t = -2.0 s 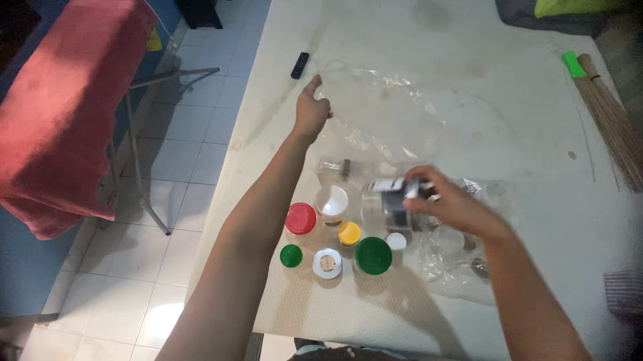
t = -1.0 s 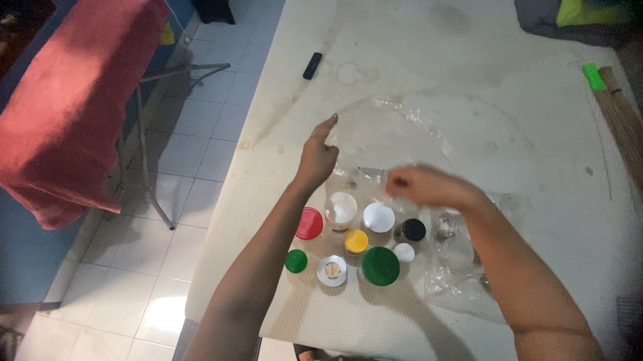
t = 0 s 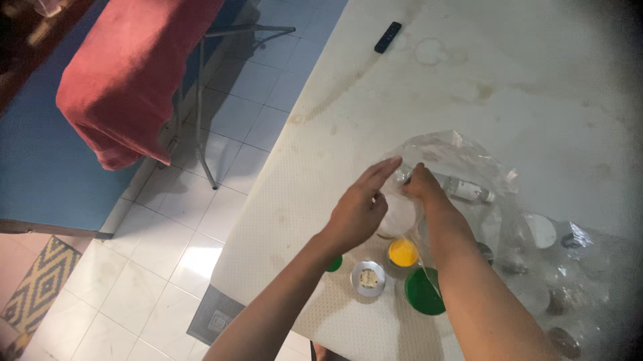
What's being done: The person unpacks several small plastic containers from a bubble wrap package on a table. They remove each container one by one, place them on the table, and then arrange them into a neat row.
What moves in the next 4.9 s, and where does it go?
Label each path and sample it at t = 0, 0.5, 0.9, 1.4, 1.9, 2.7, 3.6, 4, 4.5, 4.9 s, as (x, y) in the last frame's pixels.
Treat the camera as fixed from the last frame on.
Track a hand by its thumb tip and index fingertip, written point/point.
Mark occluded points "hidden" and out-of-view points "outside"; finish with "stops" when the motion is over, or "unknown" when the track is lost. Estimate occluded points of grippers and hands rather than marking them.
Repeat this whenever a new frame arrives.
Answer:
glass jar with dark brown lid: (407, 178) (421, 180) outside (492, 244) (487, 240) stops
small glass bottle with white cap and label: (466, 190) (466, 190) (466, 190) (466, 190) (466, 190) (447, 189) (458, 171) (584, 208) (461, 217) (455, 218)
clear plastic bag: (457, 191) (458, 198) (456, 204) (455, 202) (460, 204) (450, 195) (473, 176) (468, 131) (393, 150) (379, 149)
left hand: (378, 202)/(398, 160) (381, 186)/(396, 148) (393, 182)/(401, 142) (386, 185)/(393, 142) (388, 186)/(396, 142) (407, 220)/(437, 180) (414, 154)/(438, 111) (398, 116)/(411, 68) (331, 166)/(337, 151) (317, 171)/(319, 160)
right hand: (398, 189)/(416, 168) (414, 182)/(438, 172) (627, 279)/outside (473, 239)/(484, 229) (569, 206)/(573, 193) (436, 195)/(437, 184) (461, 148)/(451, 146) (599, 175)/(561, 176) (455, 215)/(467, 199) (441, 208)/(452, 203)

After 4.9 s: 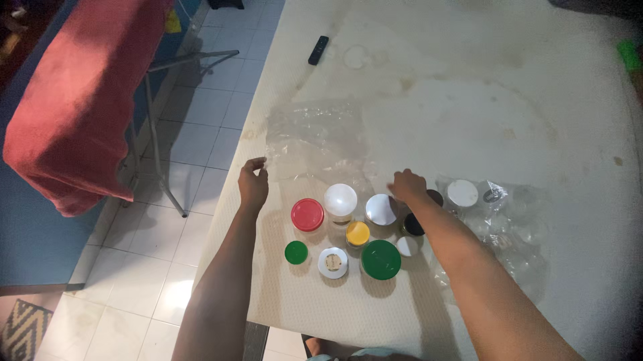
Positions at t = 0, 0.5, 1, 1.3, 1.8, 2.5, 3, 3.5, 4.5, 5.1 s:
clear plastic bag: (318, 138) (314, 136) (421, 74) (489, 105) (508, 131) stops
clear plastic bag: (494, 241) (494, 241) (494, 241) (494, 241) (494, 241) (494, 241) (494, 255) (506, 262) (503, 261) (500, 263)
glass jar with gold lid: hidden hidden hidden hidden hidden (493, 282) (493, 282) (495, 283) (466, 296) (456, 333)
left hand: (263, 167)/(263, 157) (260, 149)/(262, 146) (345, 119)/(347, 112) (401, 142)/(399, 127) (458, 258)/(460, 249) (425, 313)/(430, 285) (427, 324)/(429, 302) (413, 329)/(415, 312) (407, 330)/(412, 313) (413, 302)/(421, 290)
right hand: (387, 183)/(397, 178) (361, 143)/(365, 130) (490, 107)/(497, 83) (551, 136)/(570, 123) (509, 247)/(524, 233) (465, 298)/(474, 291) (483, 275)/(507, 264) (490, 279)/(492, 270) (446, 297)/(468, 306) (450, 355)/(476, 339)

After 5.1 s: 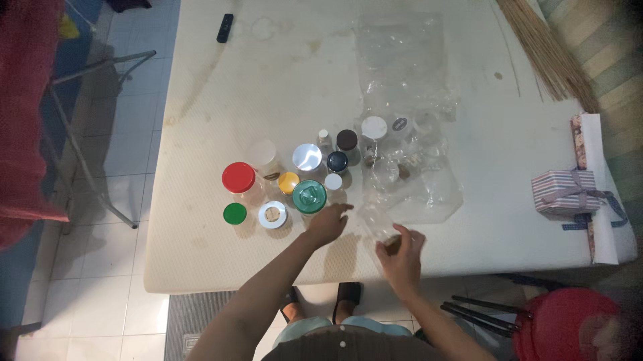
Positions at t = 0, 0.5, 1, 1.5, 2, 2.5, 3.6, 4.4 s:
clear plastic bag: (410, 170) (410, 170) (410, 170) (409, 158) (407, 158) (412, 161) (407, 163) (407, 163)
glass jar with gold lid: (380, 229) (340, 200) (342, 196) stops
clear plastic tub with translucent lid: (385, 172) (385, 172) (385, 172) (385, 172) (381, 170) (389, 175) (326, 226) (328, 224)
left hand: (346, 218)/(351, 207) (339, 206)/(341, 189) (350, 205)/(356, 195) (362, 210)/(371, 203) (360, 215)/(366, 206) (356, 222)/(363, 212) (301, 254)/(305, 235) (378, 224)/(386, 214)
right hand: (378, 246)/(396, 228) (338, 208)/(343, 186) (396, 231)/(394, 220) (386, 185)/(393, 167) (377, 180)/(394, 158) (378, 183)/(404, 164) (328, 239)/(342, 211) (400, 211)/(406, 204)

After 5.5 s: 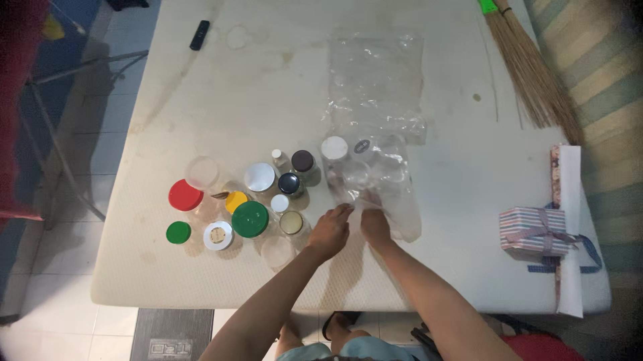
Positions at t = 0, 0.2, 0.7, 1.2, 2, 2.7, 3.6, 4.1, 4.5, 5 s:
clear plastic bag: (372, 187) (377, 189) (379, 192) (386, 204) (386, 208) (385, 203) (382, 192) (385, 193) (385, 200) (384, 205)
small glass jar with pale gold lid: (370, 196) (375, 197) (388, 207) (382, 239) (335, 214) (307, 202) stops
small clear plastic cup: (356, 175) (356, 175) (356, 175) (356, 175) (356, 175) (356, 175) (372, 195) (360, 254) (323, 227) (328, 227)
left hand: (345, 228)/(351, 209) (354, 234)/(361, 214) (355, 248)/(366, 232) (359, 252)/(369, 244) (336, 230)/(339, 200) (313, 208)/(312, 200) (355, 239)/(365, 218) (351, 213)/(362, 204) (355, 232)/(369, 225) (348, 244)/(341, 228)
right hand: (367, 212)/(366, 192) (361, 203)/(368, 188) (376, 206)/(388, 200) (389, 228)/(379, 224) (341, 210)/(350, 202) (382, 232)/(379, 217) (363, 213)/(376, 190) (356, 270)/(370, 240) (327, 238)/(327, 223) (380, 266)/(372, 261)

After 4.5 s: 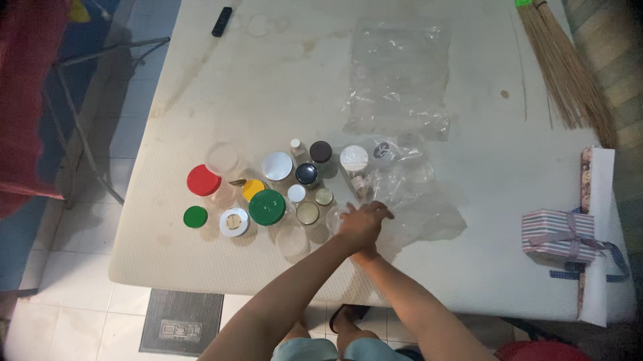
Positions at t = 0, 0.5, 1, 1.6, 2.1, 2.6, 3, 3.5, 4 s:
clear plastic bag: (404, 195) (403, 200) (398, 187) (399, 192) (404, 193) (411, 191) (436, 201) (444, 195) (443, 188)
small jar with dark-centred lid: (359, 186) (359, 186) (365, 191) (391, 217) (399, 203) (343, 177) (347, 180) (344, 175) (344, 175)
left hand: (371, 225)/(386, 219) (364, 236)/(357, 220) (375, 237)/(371, 233) (385, 242)/(382, 234) (401, 255)/(400, 247) (389, 252)/(390, 245) (405, 261)/(399, 256) (411, 237)/(407, 233) (420, 230)/(417, 221)
right hand: (342, 231)/(342, 215) (394, 260)/(387, 255) (369, 200)/(367, 179) (397, 213)/(391, 214) (400, 211)/(407, 192) (342, 183)/(345, 169) (346, 186)/(347, 167) (407, 201)/(410, 188) (403, 199)/(415, 178)

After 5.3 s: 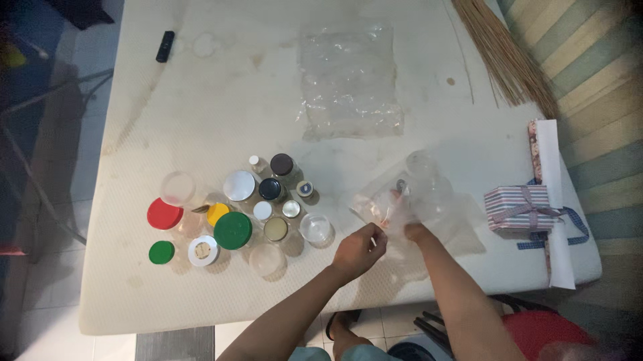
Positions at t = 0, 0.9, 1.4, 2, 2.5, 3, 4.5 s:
clear plastic bag: (417, 209) (422, 219) (409, 198) stops
clear jar with wide white lid: (382, 206) (402, 217) (397, 210) (379, 221) (329, 196) stops
clear container with dark oval label: (401, 187) (401, 187) (401, 187) (401, 187) (401, 187) (401, 187) (410, 233)
left hand: (386, 243)/(380, 239) (390, 255)/(385, 250) (375, 232)/(372, 228) (365, 260)/(364, 242) (358, 281)/(359, 257) (380, 267)/(399, 252) (387, 236)/(395, 238)
right hand: (383, 221)/(398, 189) (389, 218)/(407, 189) (385, 209)/(401, 193) (371, 240)/(403, 200) (319, 208)/(343, 177) (423, 248)/(420, 246) (400, 241)/(432, 229)

